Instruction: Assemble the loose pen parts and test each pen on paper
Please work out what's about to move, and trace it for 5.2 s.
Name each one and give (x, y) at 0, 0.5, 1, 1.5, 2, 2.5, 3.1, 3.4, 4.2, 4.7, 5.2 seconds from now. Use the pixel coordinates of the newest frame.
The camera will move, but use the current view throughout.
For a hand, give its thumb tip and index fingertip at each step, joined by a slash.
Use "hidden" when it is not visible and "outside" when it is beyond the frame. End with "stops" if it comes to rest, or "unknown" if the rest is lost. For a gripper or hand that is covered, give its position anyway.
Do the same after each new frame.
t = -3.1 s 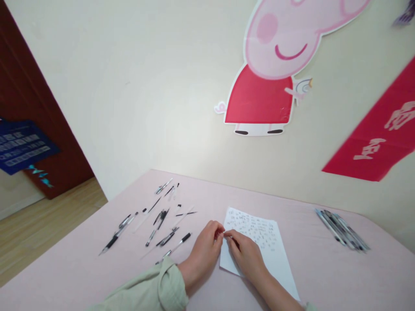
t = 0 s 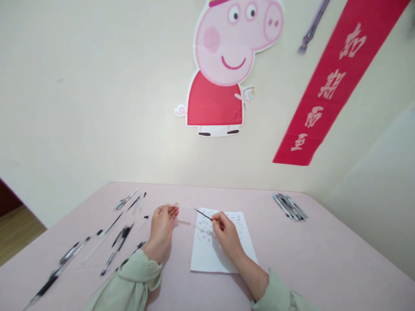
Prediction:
black ink refill: (204, 215) (207, 215) (211, 212) (210, 213) (198, 213) (192, 212) hidden hidden hidden hidden hidden
clear pen barrel: (182, 206) (184, 208) (190, 209) (191, 212) (193, 213) (193, 212) (193, 213) (200, 216) (197, 217) (202, 221) (204, 220)
left hand: (172, 205)/(172, 206) (175, 206)/(175, 207) (182, 208)/(181, 210) (183, 210)/(181, 211) (189, 213)/(188, 215) (188, 213)/(187, 214) (190, 212)/(188, 215) (193, 212)/(191, 216) (196, 212)/(193, 217) (200, 224)/(198, 227) (153, 215)/(151, 214)
right hand: (216, 222)/(214, 224) (217, 221)/(215, 223) (221, 217)/(215, 217) (222, 216)/(216, 216) (217, 218)/(216, 204) (216, 223)/(210, 215) (214, 223)/(209, 218) (213, 222)/(213, 226) (213, 221)/(210, 226) (214, 222)/(215, 225) (215, 223)/(216, 224)

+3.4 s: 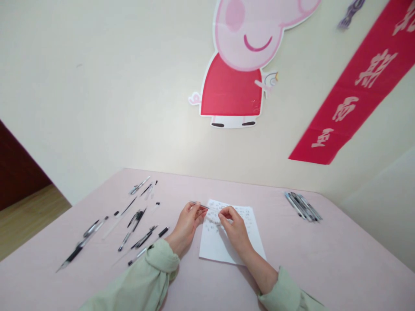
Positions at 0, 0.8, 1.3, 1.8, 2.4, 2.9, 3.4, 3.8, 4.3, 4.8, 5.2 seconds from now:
clear pen barrel: (207, 207) (204, 208) (210, 212) (211, 211) (208, 214) (206, 214) (212, 213) stops
small black pen end plug: (158, 203) (158, 203) (158, 203) hidden hidden hidden (221, 213) stops
left hand: (201, 203)/(198, 207) (203, 203)/(200, 207) (207, 215)/(205, 218) (161, 203)/(160, 202) (215, 218)/(216, 219) (216, 218)/(214, 215) (208, 222)/(212, 219) (207, 216)/(210, 215) stops
right hand: (220, 214)/(220, 218) (220, 213)/(217, 217) (221, 214)/(221, 217) (222, 215)/(223, 216) (217, 221)/(217, 222) (218, 223)/(212, 220) (224, 216)/(222, 216) (225, 214)/(222, 214) stops

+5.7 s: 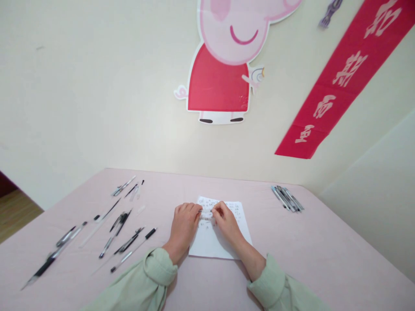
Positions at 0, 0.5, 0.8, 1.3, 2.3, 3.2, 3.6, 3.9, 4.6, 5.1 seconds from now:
small black pen end plug: (212, 211) (212, 212) (211, 212) (211, 212) (210, 212) (212, 211) (213, 212) (214, 212) (216, 211) (224, 207)
left hand: (199, 215)/(202, 213) (200, 215)/(203, 214) (198, 215)/(202, 214) (198, 215)/(203, 214) (200, 216)/(203, 214) (200, 214)/(204, 212) (199, 214)/(204, 213) (203, 215)/(206, 213) (205, 217)/(208, 215) (162, 205)/(162, 202)

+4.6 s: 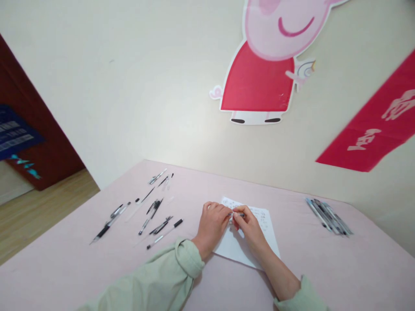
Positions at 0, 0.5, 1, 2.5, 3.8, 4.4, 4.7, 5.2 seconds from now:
clear pen barrel: (233, 213) (235, 210) (240, 209) (257, 210) (251, 215) stops
small black pen end plug: (242, 214) (251, 211) (259, 207) (273, 215) (263, 210) stops
white paper with scribbles: (245, 234) (245, 234) (245, 234) (232, 221) stops
left hand: (230, 217)/(232, 216) (190, 198)/(190, 196) (192, 197)/(192, 196) (225, 232)/(232, 233) stops
right hand: (235, 212)/(235, 214) (241, 210)/(242, 209) (250, 204)/(249, 208) (249, 204)/(243, 205) (240, 217)/(241, 220) stops

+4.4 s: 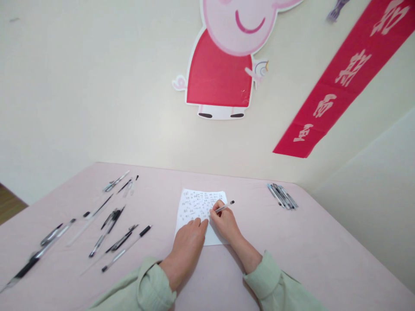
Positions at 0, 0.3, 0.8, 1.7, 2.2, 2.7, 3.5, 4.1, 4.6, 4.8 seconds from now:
small black pen end plug: (232, 202) (232, 202) (231, 201) (231, 201) (234, 200) (238, 201) (240, 209) (240, 206) (237, 205) (236, 205)
clear pen cap: hidden hidden hidden hidden hidden (198, 214) (198, 211) (196, 205) (202, 208) (203, 208)
left hand: (199, 232)/(204, 228) (198, 232)/(204, 228) (199, 233)/(205, 228) (199, 232)/(204, 229) (200, 232)/(204, 229) (199, 214)/(202, 213) (200, 214)/(201, 212) (197, 204)/(196, 205) (203, 207)/(202, 209) (202, 206)/(201, 210)
right hand: (212, 211)/(214, 215) (212, 212)/(213, 215) (212, 212)/(214, 215) (212, 213)/(214, 215) (214, 211)/(215, 213) (215, 206)/(217, 210) (215, 202)/(216, 206) (218, 200)/(218, 205) (215, 202)/(216, 208) (214, 202)/(215, 207)

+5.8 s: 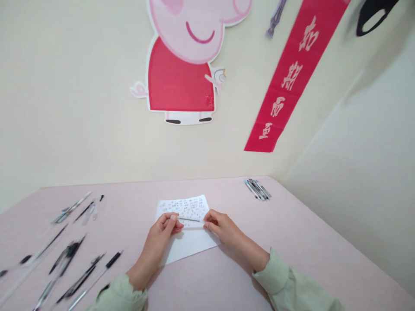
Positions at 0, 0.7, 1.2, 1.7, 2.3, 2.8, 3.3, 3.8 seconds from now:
clear pen barrel: (196, 220) (265, 192) hidden hidden hidden hidden hidden hidden
left hand: (178, 215)/(178, 216) (178, 214)/(181, 216) (178, 218)/(179, 221) (179, 224)/(181, 228) (95, 212)/(84, 213) (98, 215)/(96, 211) (107, 212)/(109, 207) (175, 230)/(176, 227)
right hand: (207, 223)/(205, 223) (269, 194)/(267, 194) (212, 200)/(207, 198) (182, 225)/(178, 230) (183, 225)/(178, 228) (183, 225)/(177, 228) (184, 224)/(176, 228) (190, 214)/(187, 213)

